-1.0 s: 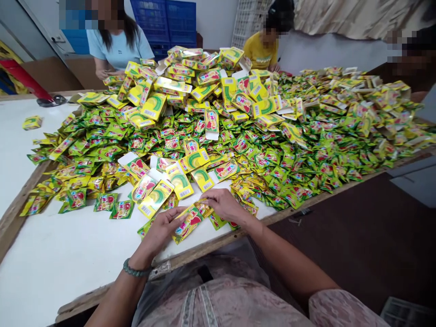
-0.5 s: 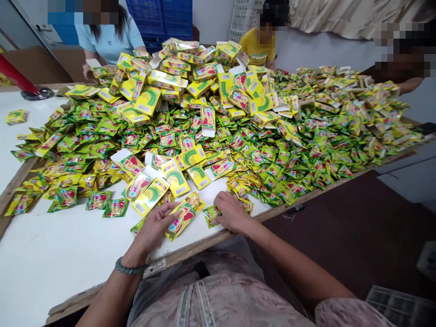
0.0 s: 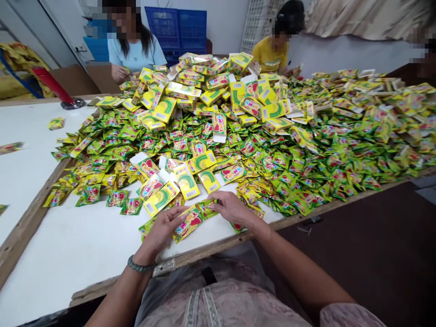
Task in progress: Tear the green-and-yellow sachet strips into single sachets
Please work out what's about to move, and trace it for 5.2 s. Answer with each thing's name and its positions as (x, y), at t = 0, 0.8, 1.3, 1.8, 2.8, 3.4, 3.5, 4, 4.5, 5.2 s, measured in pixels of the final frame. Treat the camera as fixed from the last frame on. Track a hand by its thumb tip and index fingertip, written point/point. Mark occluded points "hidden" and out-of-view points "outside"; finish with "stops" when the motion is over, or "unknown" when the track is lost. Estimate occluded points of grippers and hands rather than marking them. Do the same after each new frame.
yellow watermelon-print carton: (189, 223) (184, 223) (144, 219) outside hidden hidden hidden hidden hidden hidden
yellow sachet: hidden hidden hidden (221, 197) (206, 207) (190, 221) (192, 223) (186, 215) (184, 218) (196, 214)
green sachet: hidden hidden (162, 222) (162, 222) (166, 221) (162, 222) (165, 219) (179, 226) (181, 224) (194, 222)
left hand: (189, 215)/(193, 208) (190, 216)/(191, 207) (138, 209)/(136, 201) (148, 214)/(142, 216) (178, 205)/(177, 203) (159, 219)/(151, 221) (166, 222)/(160, 220) (179, 224)/(175, 221) (177, 217)/(175, 213) (189, 213)/(184, 208)
right hand: (209, 204)/(206, 204) (194, 206)/(192, 197) (202, 202)/(199, 187) (221, 202)/(217, 197) (203, 209)/(206, 207) (190, 221)/(195, 218) (191, 224)/(189, 216) (186, 215)/(188, 214) (190, 219)/(190, 217) (195, 212)/(194, 207)

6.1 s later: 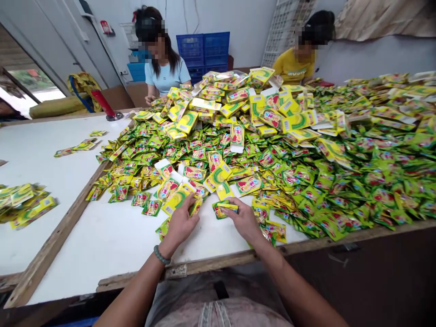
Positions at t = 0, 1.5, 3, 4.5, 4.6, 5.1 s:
yellow watermelon-print carton: (195, 204) (198, 237) (50, 215) (26, 212) (26, 212) (65, 205)
yellow sachet: (225, 209) (208, 217) hidden hidden hidden hidden
green-and-yellow sachet bunch: hidden (175, 221) (175, 219) (183, 225) (183, 224) (188, 218)
left hand: (196, 213)/(194, 192) (207, 233)/(205, 229) (117, 212)/(101, 210) (131, 210)/(134, 203) (108, 207)/(111, 197) (69, 193)/(64, 192)
right hand: (223, 209)/(224, 204) (206, 221)/(203, 207) (176, 214)/(181, 214) (177, 220)/(187, 224) (179, 218)/(186, 221) (186, 211)/(190, 209)

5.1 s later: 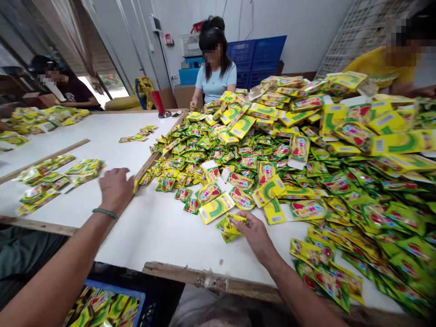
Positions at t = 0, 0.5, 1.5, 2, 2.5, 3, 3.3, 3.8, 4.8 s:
yellow watermelon-print carton: (135, 186) (126, 190) (126, 190) hidden hidden hidden hidden hidden hidden
yellow watermelon-print carton: (217, 208) (214, 205) (221, 225) (218, 224) (215, 225) (98, 181) (85, 196) stops
green-and-yellow sachet bunch: (231, 227) (246, 215) (237, 209) hidden hidden hidden hidden hidden hidden
yellow sachet: hidden hidden hidden hidden hidden hidden hidden (212, 235) (218, 244)
green-and-yellow sachet bunch: hidden hidden hidden hidden hidden (217, 208) (217, 208) (223, 209) (233, 209)
left hand: (134, 175)/(130, 173) (214, 217)/(217, 204) (223, 222)/(225, 211) (223, 220)/(224, 210) (220, 218)/(219, 211) (128, 173)/(107, 164) (185, 177)/(180, 175) (197, 196)/(197, 195) (228, 207)/(221, 199)
right hand: (232, 220)/(234, 218) (251, 212)/(254, 209) (238, 210)/(234, 210) (230, 211)/(228, 207) (223, 216)/(220, 201) (234, 213)/(231, 211) (231, 220)/(224, 219) (229, 207)/(222, 203) (234, 208)/(231, 207)

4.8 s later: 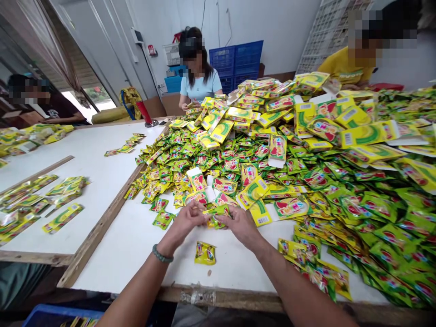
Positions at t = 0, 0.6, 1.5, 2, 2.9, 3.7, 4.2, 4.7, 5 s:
yellow watermelon-print carton: (198, 199) (208, 217) (207, 223) (97, 194) (81, 198) stops
yellow watermelon-print carton: (198, 181) (198, 181) (198, 181) (198, 181) (208, 197) (212, 199) stops
yellow watermelon-print carton: (225, 201) (225, 201) (225, 201) (225, 201) (238, 215) (256, 254) stops
green-and-yellow sachet bunch: (216, 216) (226, 205) hidden hidden hidden hidden hidden hidden hidden
green sachet: hidden hidden (182, 220) (182, 220) (190, 220) (223, 211) (192, 233) (200, 226) (212, 226)
left hand: (211, 214)/(205, 207) (210, 213)/(210, 213) (213, 219)/(211, 212) (130, 187)/(116, 184) (196, 215)/(188, 213) (217, 207)/(215, 207) (192, 226)/(189, 226) (201, 217)/(198, 216) (215, 215)/(211, 215)
right hand: (217, 215)/(216, 213) (225, 203)/(224, 199) (213, 215)/(212, 217) (203, 226)/(203, 226) (209, 210)/(204, 210) (230, 202)/(234, 204) (215, 231)/(214, 224) (220, 220)/(217, 209) (216, 233)/(219, 225)

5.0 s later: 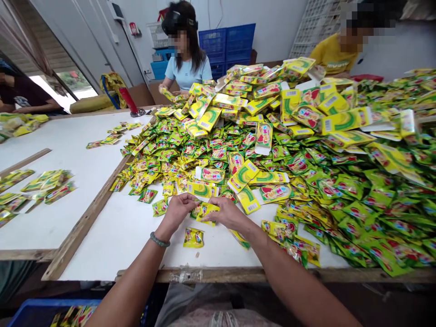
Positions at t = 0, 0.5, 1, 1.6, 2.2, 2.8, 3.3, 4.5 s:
yellow watermelon-print carton: (200, 190) (200, 190) (197, 182) (203, 210) (201, 208) (198, 216) (72, 189) (57, 205)
yellow sachet: (208, 213) (210, 198) (228, 186) (221, 195) hidden hidden hidden hidden
green-and-yellow sachet bunch: hidden hidden hidden hidden hidden hidden (223, 197) (208, 201)
left hand: (201, 202)/(198, 202) (198, 191)/(198, 190) (196, 193)/(199, 184) (208, 209)/(209, 205) (209, 209)/(208, 204) (208, 215)/(208, 210) (104, 178)/(83, 174) (204, 199)/(205, 194)
right hand: (203, 219)/(206, 211) (209, 197)/(210, 193) (226, 183)/(228, 178) (220, 194)/(218, 194) (209, 194)/(210, 194) (200, 207)/(201, 215) (220, 201)/(221, 197) (212, 194)/(214, 197)

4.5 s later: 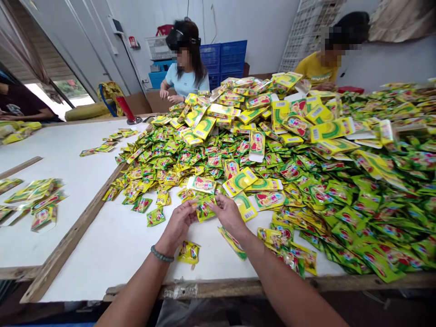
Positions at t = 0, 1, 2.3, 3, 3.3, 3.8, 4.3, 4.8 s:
yellow watermelon-print carton: (203, 184) hidden (200, 215) (198, 216) (193, 220) (70, 188) (42, 221) (42, 221)
green-and-yellow sachet bunch: (205, 209) (220, 195) (215, 202) hidden hidden hidden hidden hidden
yellow sachet: hidden hidden hidden hidden hidden (163, 196) (182, 199) (197, 205)
green sachet: hidden hidden hidden hidden hidden (200, 193) (207, 196) (210, 200)
right hand: (209, 202)/(211, 205) (221, 193)/(226, 198) (216, 198)/(221, 205) (209, 203)/(206, 195) (204, 207)/(203, 191) (206, 202)/(198, 194) (206, 200)/(201, 193) (209, 200)/(210, 192)

